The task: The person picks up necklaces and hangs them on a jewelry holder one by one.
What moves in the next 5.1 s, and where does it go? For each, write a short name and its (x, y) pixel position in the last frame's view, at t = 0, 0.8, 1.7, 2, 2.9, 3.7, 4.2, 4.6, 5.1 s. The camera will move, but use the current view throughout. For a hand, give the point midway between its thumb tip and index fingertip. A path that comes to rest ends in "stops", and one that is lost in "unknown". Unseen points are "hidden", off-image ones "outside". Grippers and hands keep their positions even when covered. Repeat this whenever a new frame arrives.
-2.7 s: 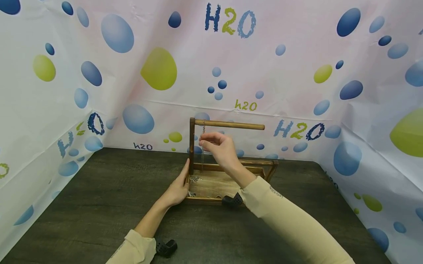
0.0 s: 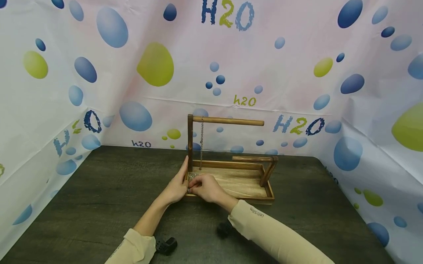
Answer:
right hand: (188, 190) (190, 189) (189, 193) (191, 198) stops

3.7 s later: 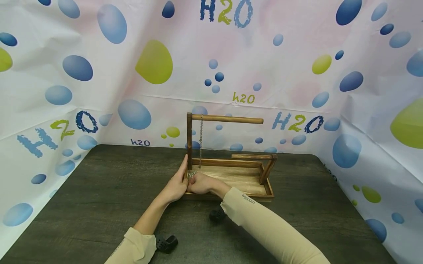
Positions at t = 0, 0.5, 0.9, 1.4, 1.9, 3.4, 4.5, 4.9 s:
silver chain necklace with flat bar: hidden hidden hidden hidden hidden (191, 189) (190, 184) (190, 181)
right hand: (191, 190) (190, 190) (190, 191) (190, 190) (189, 191) (193, 191) (191, 179) (189, 174)

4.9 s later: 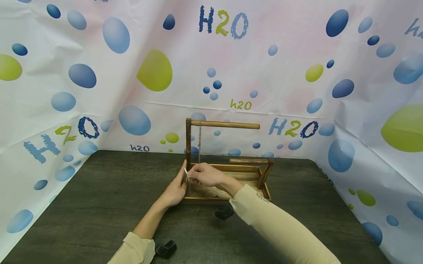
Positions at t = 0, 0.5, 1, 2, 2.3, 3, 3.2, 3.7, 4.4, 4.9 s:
silver chain necklace with flat bar: (189, 184) (189, 180) (191, 171) (203, 149) (205, 145) (213, 144) (214, 144) (222, 145) (232, 145) (237, 144)
right hand: (188, 177) (189, 172) (193, 158) (203, 136) (205, 131) (214, 128) (217, 128) (225, 129) (236, 129) (241, 129)

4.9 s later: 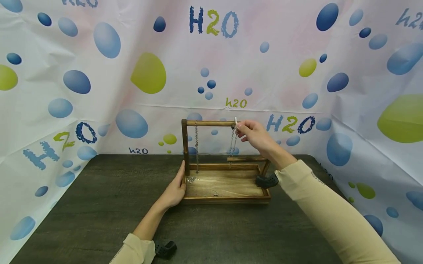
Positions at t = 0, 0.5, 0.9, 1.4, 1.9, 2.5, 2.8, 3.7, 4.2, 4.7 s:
silver chain necklace with flat bar: (233, 143) (240, 142) (247, 141) (254, 138) (260, 136) (252, 137) (250, 137) (237, 138) (230, 139) (223, 141)
right hand: (236, 128) (243, 128) (251, 125) (259, 122) (263, 120) (257, 121) (254, 121) (240, 123) (232, 124) (224, 126)

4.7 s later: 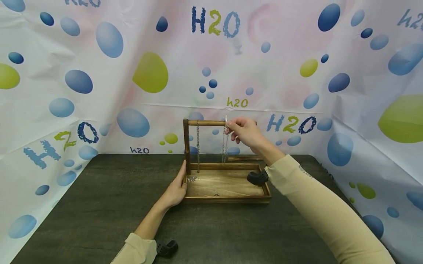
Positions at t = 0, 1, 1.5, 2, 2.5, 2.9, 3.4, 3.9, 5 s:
silver chain necklace with flat bar: (225, 141) (213, 144) (208, 145) stops
right hand: (226, 126) (213, 131) (207, 138) (206, 141) (207, 142) (208, 141) (209, 141) (205, 148) (211, 184)

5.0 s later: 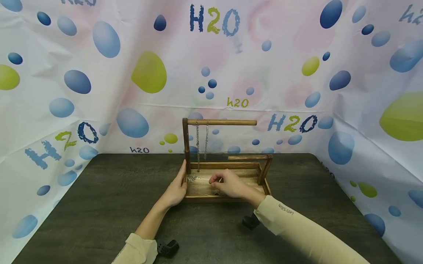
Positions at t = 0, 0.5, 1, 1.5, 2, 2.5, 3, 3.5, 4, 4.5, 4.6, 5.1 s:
small metal ring: (216, 194) (216, 194) hidden hidden hidden hidden hidden (213, 194) (210, 192) (206, 188) (205, 188) (202, 186)
right hand: (210, 185) (213, 192) (213, 194) (213, 195) (214, 195) (215, 195) (214, 194) (213, 195) (211, 190) (204, 186) (203, 186) (200, 183)

